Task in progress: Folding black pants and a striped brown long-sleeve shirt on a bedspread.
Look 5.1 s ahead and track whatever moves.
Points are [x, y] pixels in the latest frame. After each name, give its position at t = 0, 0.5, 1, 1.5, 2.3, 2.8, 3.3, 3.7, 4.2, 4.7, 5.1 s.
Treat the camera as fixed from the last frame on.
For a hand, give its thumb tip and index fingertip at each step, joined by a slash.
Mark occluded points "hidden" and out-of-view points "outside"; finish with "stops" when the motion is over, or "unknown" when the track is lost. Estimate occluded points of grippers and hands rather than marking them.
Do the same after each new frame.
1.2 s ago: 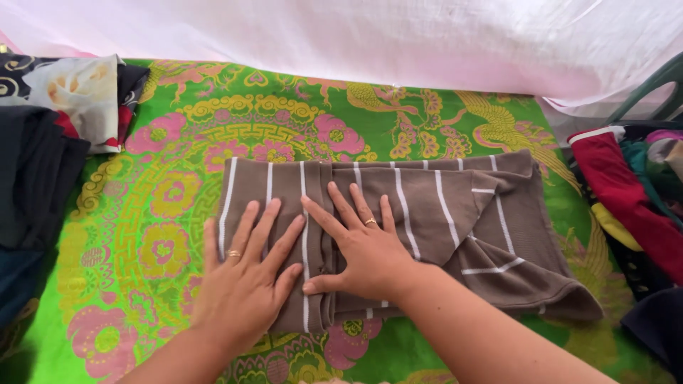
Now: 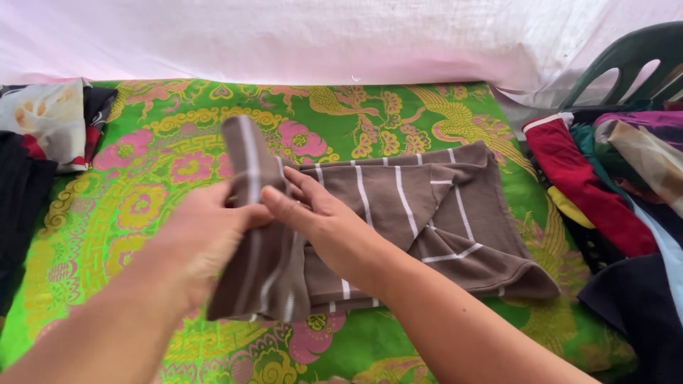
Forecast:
brown shirt with white stripes: [374, 229] [407, 220] [406, 225] [411, 231] [389, 234] [281, 260] [317, 237] [351, 241] [352, 246] [309, 271] [319, 265]
left hand: [271, 202]/[274, 196] [379, 260]/[369, 230] [361, 303]/[370, 246] [355, 224]/[352, 169] [319, 240]/[282, 195] [192, 254]/[190, 247] [232, 189]/[259, 184] [347, 169]/[349, 161] [342, 184]/[324, 154] [254, 273]/[206, 232] [273, 255]/[260, 228]
right hand: [274, 195]/[281, 170] [359, 190]/[362, 178] [373, 206]/[386, 191] [366, 209]/[379, 157] [338, 220]/[351, 174] [221, 264]/[239, 186] [245, 200]/[266, 168] [350, 217]/[362, 204] [374, 265]/[392, 254] [338, 217]/[342, 199] [358, 226]/[378, 193]

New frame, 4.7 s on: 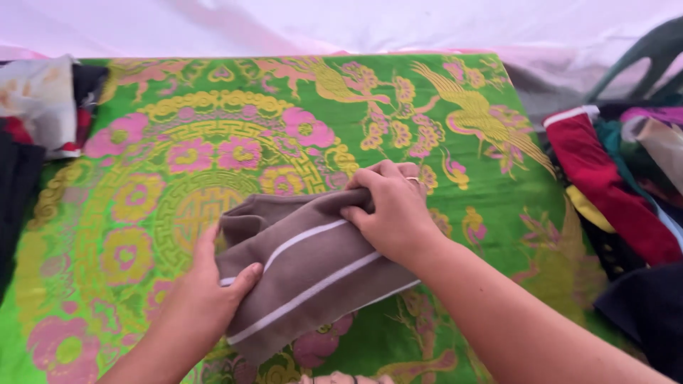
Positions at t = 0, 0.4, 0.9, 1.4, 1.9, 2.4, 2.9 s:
brown shirt with white stripes: [315, 267] [326, 262] [331, 248] [329, 252] [336, 240] [341, 247] [341, 247]
left hand: [257, 266]/[208, 221] [277, 251]/[264, 220] [247, 193]/[261, 205] [263, 234]/[243, 236] [271, 217]/[239, 219] [310, 200]/[279, 158] [346, 238]/[336, 193]
right hand: [347, 213]/[352, 192] [369, 223]/[392, 187] [410, 204]/[415, 208] [399, 223]/[406, 216] [407, 215]/[423, 214] [392, 206]/[413, 159] [360, 251]/[358, 199]

